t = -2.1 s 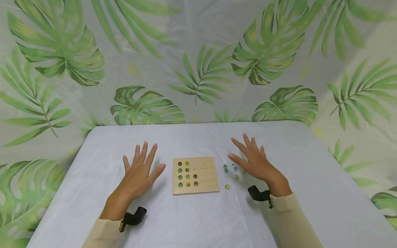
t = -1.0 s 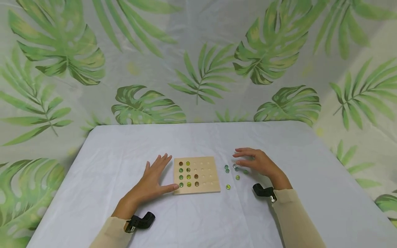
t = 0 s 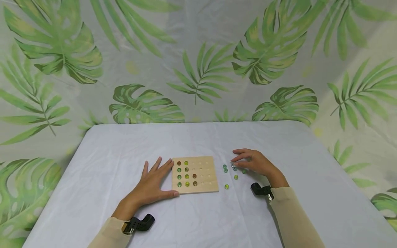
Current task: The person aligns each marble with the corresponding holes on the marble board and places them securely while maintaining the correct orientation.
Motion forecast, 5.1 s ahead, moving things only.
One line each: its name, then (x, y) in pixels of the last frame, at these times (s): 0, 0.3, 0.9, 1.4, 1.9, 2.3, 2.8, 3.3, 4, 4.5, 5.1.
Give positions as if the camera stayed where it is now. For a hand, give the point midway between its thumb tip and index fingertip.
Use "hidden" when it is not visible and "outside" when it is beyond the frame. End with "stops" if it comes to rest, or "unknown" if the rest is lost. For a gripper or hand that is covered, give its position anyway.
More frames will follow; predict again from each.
clear glass marble: (233, 165) (233, 165) (233, 165) (233, 165) (232, 164) (225, 157) (212, 157) (201, 159) (193, 161) stops
right hand: (236, 163) (236, 163) (235, 163) (235, 163) (234, 162) (228, 157) (216, 156) (204, 159) (197, 161) stops

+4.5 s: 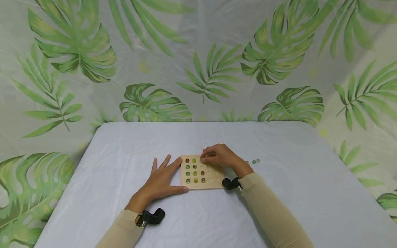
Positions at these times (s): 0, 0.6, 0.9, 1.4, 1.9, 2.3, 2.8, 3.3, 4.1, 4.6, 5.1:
right hand: (204, 159) (204, 160) (205, 160) (205, 160) (212, 157) (221, 156) (233, 156) (243, 156) (247, 161) stops

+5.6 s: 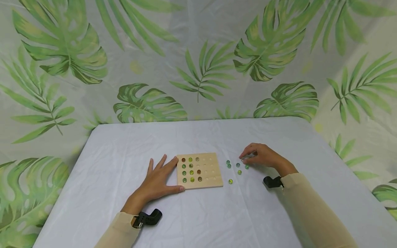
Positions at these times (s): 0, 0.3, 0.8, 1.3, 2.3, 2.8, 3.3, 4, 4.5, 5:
clear glass marble: (242, 159) (241, 160) (236, 156) (226, 155) (208, 157) (204, 158) stops
right hand: (244, 159) (244, 159) (239, 156) (229, 155) (211, 157) (206, 158) stops

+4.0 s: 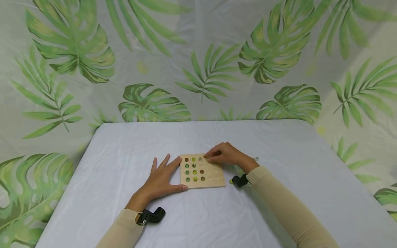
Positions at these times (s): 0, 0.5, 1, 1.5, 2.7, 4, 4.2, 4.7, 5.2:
right hand: (209, 158) (209, 158) (209, 158) (213, 157) (240, 152) (257, 158) stops

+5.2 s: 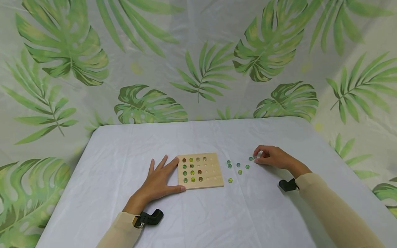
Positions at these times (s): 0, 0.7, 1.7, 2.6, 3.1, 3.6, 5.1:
clear glass marble: (255, 158) (255, 156) (240, 149) (220, 151) (215, 153) (211, 156) (211, 158)
right hand: (256, 158) (257, 156) (242, 149) (222, 151) (217, 153) (214, 156) (213, 157)

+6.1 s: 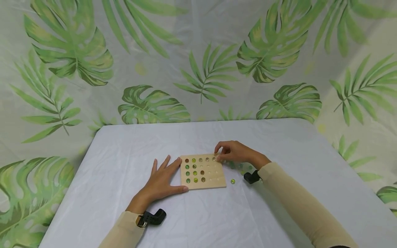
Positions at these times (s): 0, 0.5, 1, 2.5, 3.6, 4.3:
teal-green glass marble: (231, 163) (231, 163) (231, 163) (232, 163) (221, 160) (208, 161)
right hand: (219, 156) (226, 156) (230, 159) (233, 163) (223, 160) (211, 161)

